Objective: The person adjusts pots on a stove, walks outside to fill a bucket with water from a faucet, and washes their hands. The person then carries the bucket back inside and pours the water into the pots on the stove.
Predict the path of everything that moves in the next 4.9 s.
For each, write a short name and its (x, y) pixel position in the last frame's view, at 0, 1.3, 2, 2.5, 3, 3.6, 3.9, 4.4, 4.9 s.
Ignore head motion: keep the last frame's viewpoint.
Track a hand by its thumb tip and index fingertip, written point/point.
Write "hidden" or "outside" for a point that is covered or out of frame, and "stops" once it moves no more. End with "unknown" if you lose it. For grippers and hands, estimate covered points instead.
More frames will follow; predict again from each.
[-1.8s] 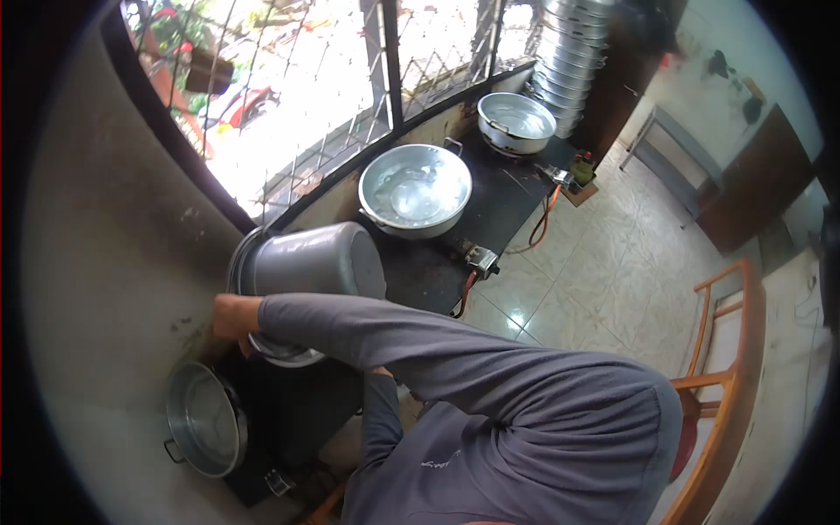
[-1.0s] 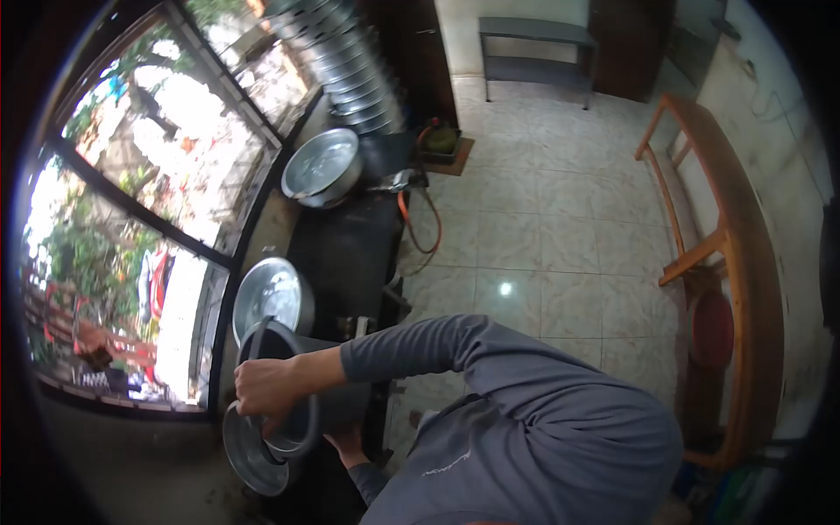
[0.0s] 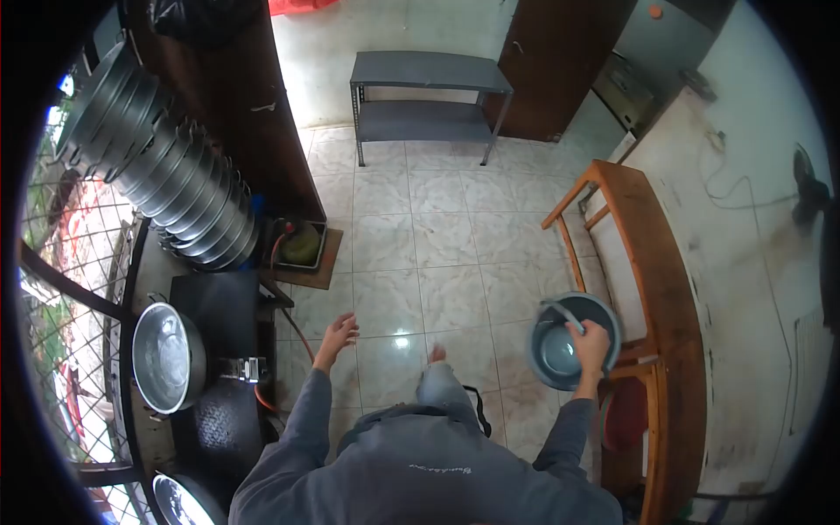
grey plastic bucket: (571, 344) (335, 79) (279, 72) (218, 89) (167, 125) (123, 181) (108, 201) (91, 232) (105, 267)
left hand: (350, 320)/(350, 318) (334, 69)/(340, 74) (265, 72)/(270, 74) (211, 87)/(214, 89) (158, 127)/(161, 129) (115, 185)/(118, 186) (102, 205)/(105, 206) (88, 234)/(90, 235) (105, 265)/(107, 267)
right hand: (569, 325)/(579, 330) (428, 125)/(433, 125) (355, 83)/(357, 88) (301, 96)/(305, 100) (252, 108)/(255, 110) (179, 125)/(180, 127) (155, 141)/(156, 142) (112, 166)/(113, 167) (109, 184)/(111, 184)

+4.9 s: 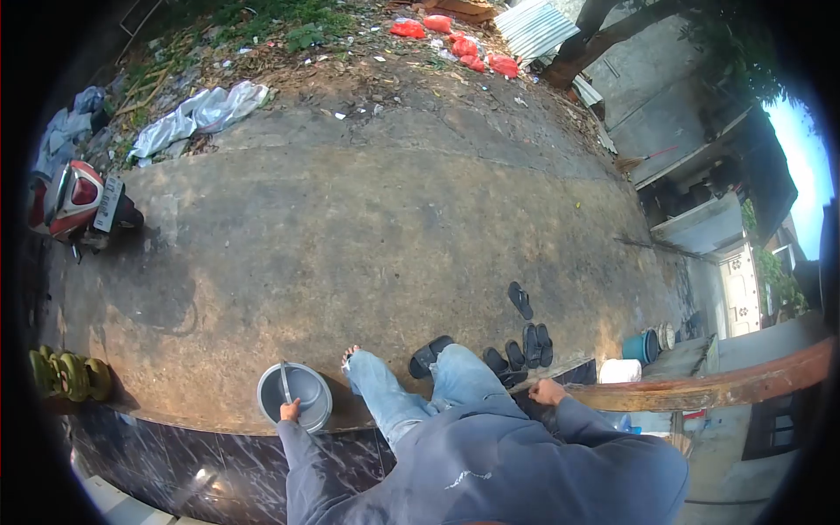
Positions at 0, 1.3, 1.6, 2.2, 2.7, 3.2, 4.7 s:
left hand: (299, 397)/(297, 405) (541, 193)/(534, 195) (561, 191)/(556, 191) (641, 209)/(637, 208) (646, 223)/(643, 223) (694, 259)/(692, 258) (709, 294)/(707, 294)
right hand: (535, 386)/(534, 388) (619, 285)/(614, 283) (589, 307)/(585, 307) (630, 265)/(627, 267) (677, 281)/(675, 282) (670, 298)/(667, 298) (708, 331)/(707, 331)

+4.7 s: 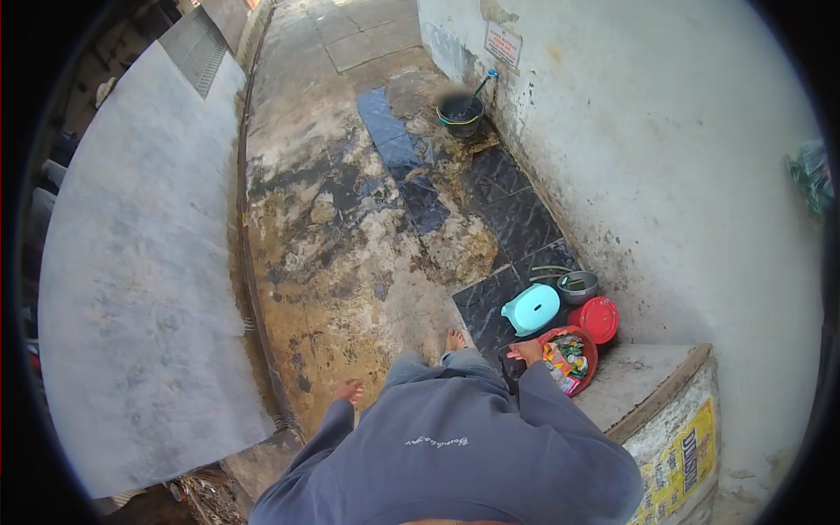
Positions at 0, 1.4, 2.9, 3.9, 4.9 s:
left hand: (362, 380)/(363, 382) (391, 38)/(423, 38) (381, 162)/(382, 170) (382, 167)/(381, 175) (384, 170)/(382, 177)
right hand: (511, 346)/(509, 346) (410, 68)/(413, 54) (497, 179)/(498, 185) stops

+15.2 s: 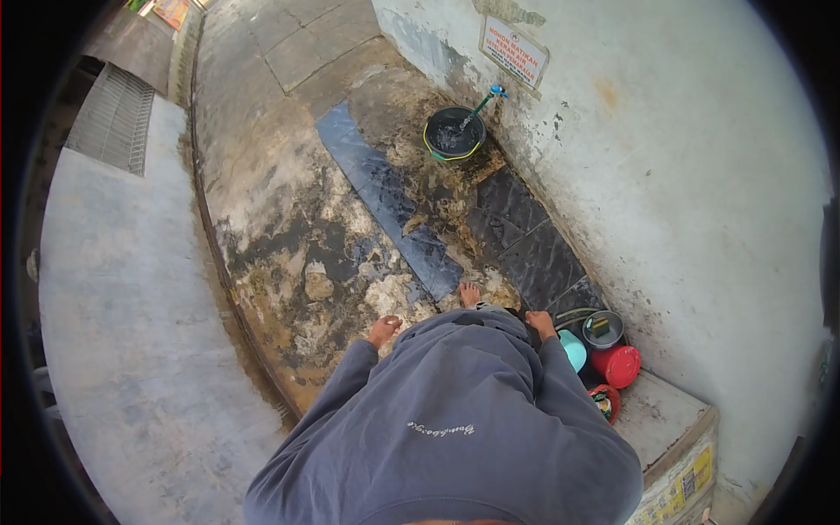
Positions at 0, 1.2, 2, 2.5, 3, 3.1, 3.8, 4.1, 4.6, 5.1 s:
black bucket with yellow handle: (454, 134) (454, 134) (454, 134) (455, 131) (456, 139) (457, 142) (471, 182) (474, 188) (481, 158) (481, 158)
left hand: (401, 321)/(399, 319) (381, 324)/(379, 325) (382, 178)/(380, 180) (381, 134)/(380, 135) (365, 192)/(362, 195) (371, 193)/(368, 195) (426, 140)/(425, 139) (449, 129)/(446, 129) (469, 120)/(471, 122) (457, 117)/(451, 123)
right hand: (526, 312)/(528, 316) (530, 309)/(535, 311) (483, 134)/(483, 139) (464, 145)/(470, 156) (472, 153)/(475, 156) (476, 156)/(480, 159) (496, 193)/(499, 195) (501, 199)/(505, 199) (509, 151)/(518, 147) (466, 115)/(463, 117)

